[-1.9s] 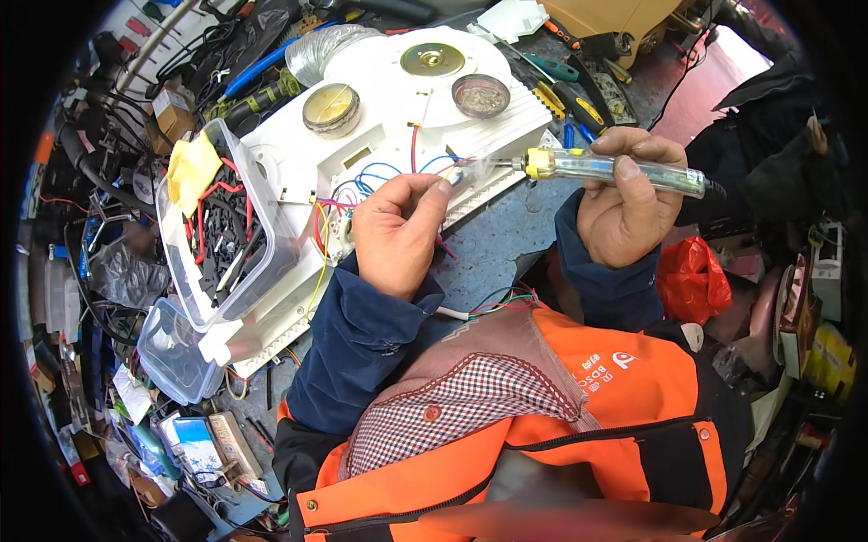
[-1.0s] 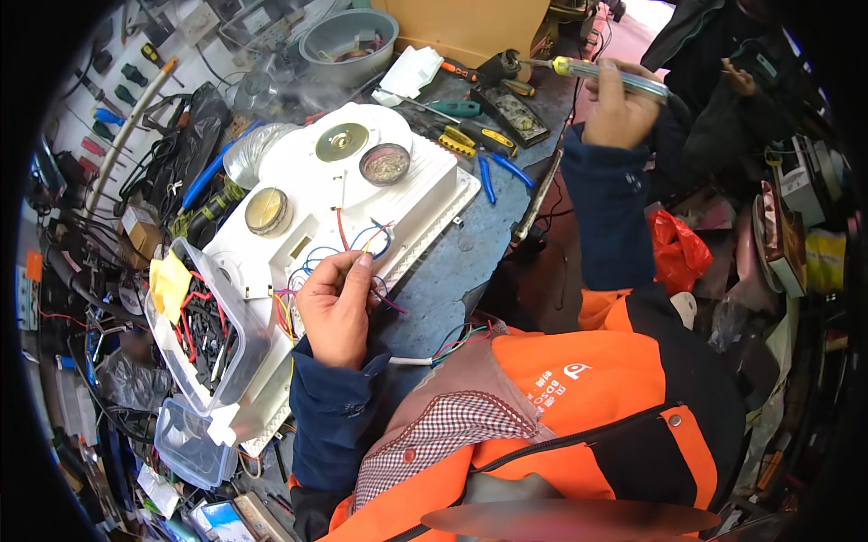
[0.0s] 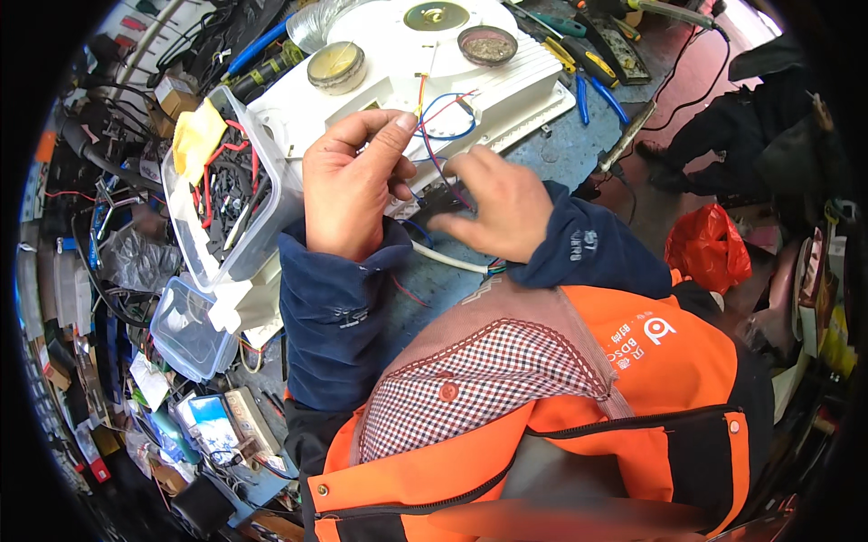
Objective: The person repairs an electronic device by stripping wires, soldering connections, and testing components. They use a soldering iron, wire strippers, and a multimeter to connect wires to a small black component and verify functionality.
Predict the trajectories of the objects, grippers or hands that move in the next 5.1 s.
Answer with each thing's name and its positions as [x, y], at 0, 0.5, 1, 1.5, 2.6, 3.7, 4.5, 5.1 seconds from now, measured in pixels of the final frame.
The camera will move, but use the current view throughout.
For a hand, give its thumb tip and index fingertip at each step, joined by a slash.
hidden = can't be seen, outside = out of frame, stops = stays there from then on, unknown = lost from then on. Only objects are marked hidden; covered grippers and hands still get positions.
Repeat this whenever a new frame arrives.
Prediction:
small black box capacitor: [442, 202] [473, 139] [471, 114] [469, 125] [468, 122] [465, 109] [469, 106] [469, 102]
thin yellow wire: [418, 119] [425, 121] [440, 112] [437, 125] [437, 117] [431, 116] [425, 127] [426, 129]
left hand: [407, 120]/[413, 123] [419, 128]/[420, 131] [439, 113]/[442, 113] [437, 127]/[441, 128] [438, 116]/[440, 118] [433, 108]/[434, 112] [443, 113]/[440, 116] [443, 116]/[442, 116]
right hand: [441, 221]/[454, 176] [481, 156]/[462, 114] [486, 130]/[465, 95] [485, 138]/[463, 108] [487, 136]/[472, 104] [478, 120]/[465, 89] [667, 53]/[664, 47] [676, 16]/[667, 10]

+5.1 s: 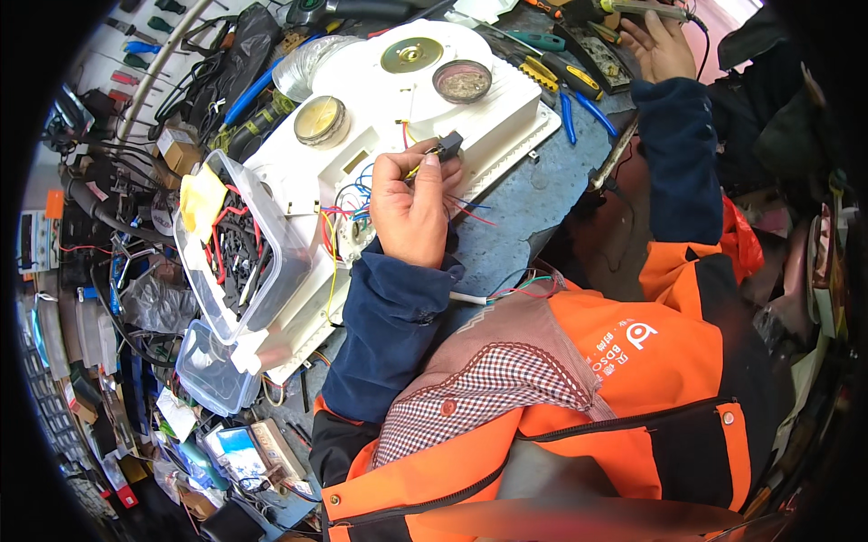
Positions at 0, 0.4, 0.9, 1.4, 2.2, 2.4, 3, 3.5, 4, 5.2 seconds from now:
soldering iron with clear green handle: [637, 7] [657, 56] [510, 99] [489, 110] [434, 138] [451, 134] [502, 123] [692, 33] [642, 3] [640, 10]
small black box capacitor: [449, 144] [449, 146] [448, 149] [448, 148] [449, 144] [450, 143] [449, 144] [448, 146] [449, 147] [463, 174]
thin yellow wire: [414, 171] [415, 174] [420, 171] [421, 170] [421, 170] [422, 170] [420, 169] [417, 173] [419, 171] [420, 152]
right hand: [654, 11]/[645, 5] [700, 53]/[688, 36] [539, 72]/[552, 53] [530, 86]/[545, 61] [527, 97]/[548, 68] [528, 97]/[549, 68] [543, 96]/[567, 70] [699, 27]/[691, 27] outside [472, 160]/[459, 155]

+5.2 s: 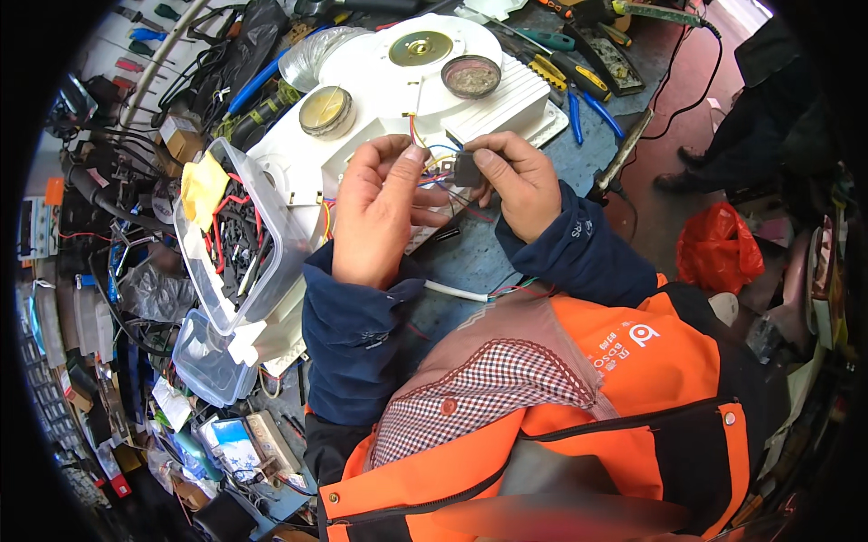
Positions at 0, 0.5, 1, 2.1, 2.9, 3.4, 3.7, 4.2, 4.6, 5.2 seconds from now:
small black box capacitor: [467, 169] [469, 170] [467, 180] [465, 187] [464, 191] [463, 186] [464, 187] [464, 193] [465, 199] [462, 200]
thin yellow wire: [425, 146] [434, 172] [435, 180] [451, 188] [468, 176] [479, 166] [473, 171] [474, 188] [436, 201] [400, 169]
left hand: [418, 152]/[418, 144] [419, 194]/[413, 171] [412, 196]/[420, 173] [427, 191]/[437, 172] [421, 182]/[436, 170] [434, 177]/[442, 155] [427, 180]/[437, 153] [453, 190]/[464, 171] [413, 209]/[422, 186] [425, 214]/[427, 200]
right hand: [477, 155]/[464, 150] [481, 157]/[465, 151] [484, 174]/[472, 162] [454, 198]/[452, 178] [452, 193]/[457, 183] [453, 192]/[444, 167] [453, 193]/[440, 170] [453, 207]/[444, 181] [449, 214]/[441, 197] [453, 212]/[438, 190]

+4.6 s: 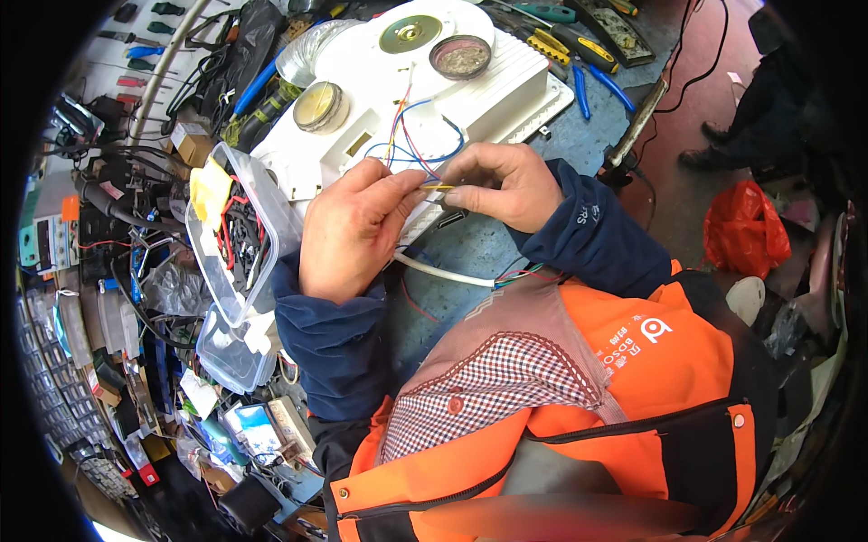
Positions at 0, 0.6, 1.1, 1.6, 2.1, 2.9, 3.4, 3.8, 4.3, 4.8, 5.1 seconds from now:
small black box capacitor: [465, 183] [463, 185] [461, 191] [456, 192] [436, 224] [446, 223] stops
thin yellow wire: [434, 187] [394, 157] [407, 151] [428, 178] [427, 190] [436, 186] stops
left hand: [411, 197]/[418, 173] [423, 201]/[424, 187] [432, 191]/[431, 181] [407, 197]/[390, 185] [442, 229]/[433, 216] [442, 244]/[423, 224] [410, 304]/[403, 294] [398, 309]/[393, 302] [410, 302]/[397, 290] [407, 304]/[393, 297] [380, 318]/[366, 321]
right hand: [451, 200]/[441, 182] [455, 197]/[437, 175] [457, 199]/[449, 180] [458, 195]/[441, 161] [455, 209]/[448, 199] [509, 192]/[507, 181] [507, 202]/[506, 193] [502, 205]/[503, 198] [526, 172]/[523, 167] [510, 172]/[510, 164] [506, 161]/[507, 152]

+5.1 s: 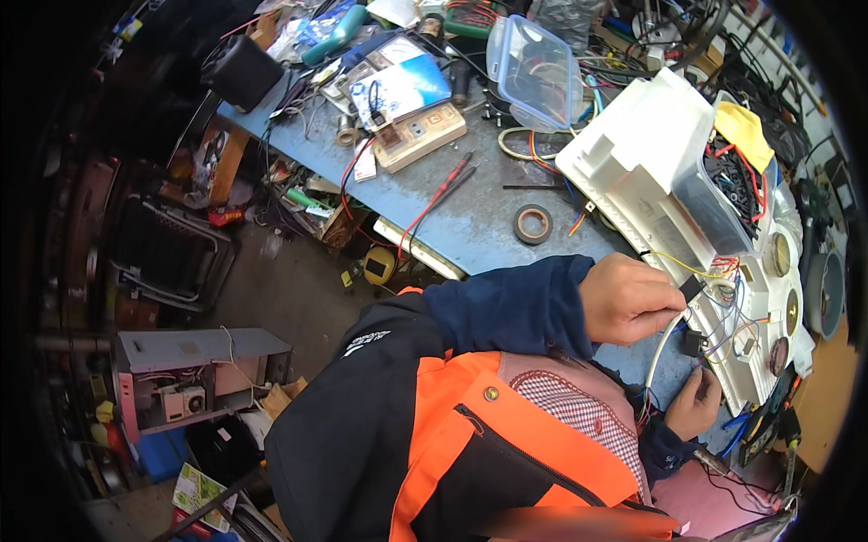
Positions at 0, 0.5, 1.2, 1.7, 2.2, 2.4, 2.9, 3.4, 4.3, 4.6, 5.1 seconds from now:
small printed matchbox: [365, 160] [365, 160] [353, 171] [288, 140] [658, 379] [681, 392] [664, 351] [669, 381] [658, 381] stops
left hand: [664, 313]/[673, 307] [350, 138]/[335, 147] [338, 144]/[335, 143] [278, 122]/[266, 122] [657, 331]/[668, 318] [676, 343]/[682, 325] [668, 325]/[674, 304] [641, 367]/[667, 351] [620, 365]/[652, 352] [624, 381]/[649, 353] [628, 383]/[653, 355]
right hand: [701, 371]/[704, 370] [694, 377]/[699, 370] [690, 377]/[694, 378] [691, 376]/[694, 377] [619, 394]/[647, 382] [645, 394]/[676, 383] [631, 371]/[653, 362] [653, 382]/[674, 363] [667, 391]/[672, 386] [668, 391]/[675, 390] [674, 393]/[681, 392]

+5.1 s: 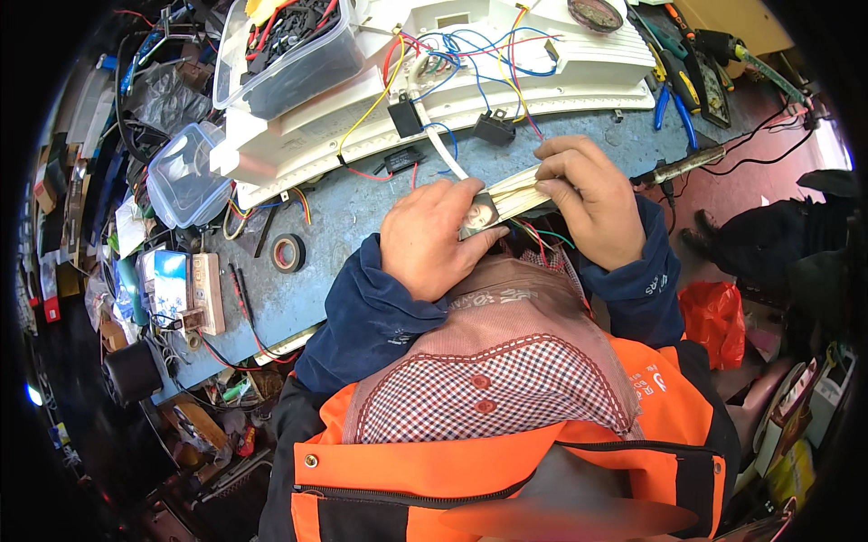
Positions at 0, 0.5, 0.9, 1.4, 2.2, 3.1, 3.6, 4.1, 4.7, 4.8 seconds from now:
small black box capacitor: [494, 130] [494, 130] [494, 130] [494, 130] [494, 130] [473, 126] stops
small printed matchbox: [494, 206] [493, 200] [442, 180] [461, 190] [364, 188] [362, 200] stops
wooden matchstick: hidden hidden [562, 148] [581, 156] [553, 132] [547, 131] [524, 130] [518, 132] stops
left hand: [498, 233]/[481, 188] [498, 231]/[479, 184] [466, 203]/[461, 161] [467, 197]/[469, 171] [388, 188]/[372, 183] [479, 148]/[454, 107] [471, 150]/[455, 102] stops
right hand: [545, 183]/[547, 174] [556, 175]/[538, 160] [557, 169]/[545, 161] [562, 174]/[572, 136] [581, 137]/[573, 123] [566, 130]/[558, 113] [548, 137]/[543, 118] [541, 142]/[535, 121] stops

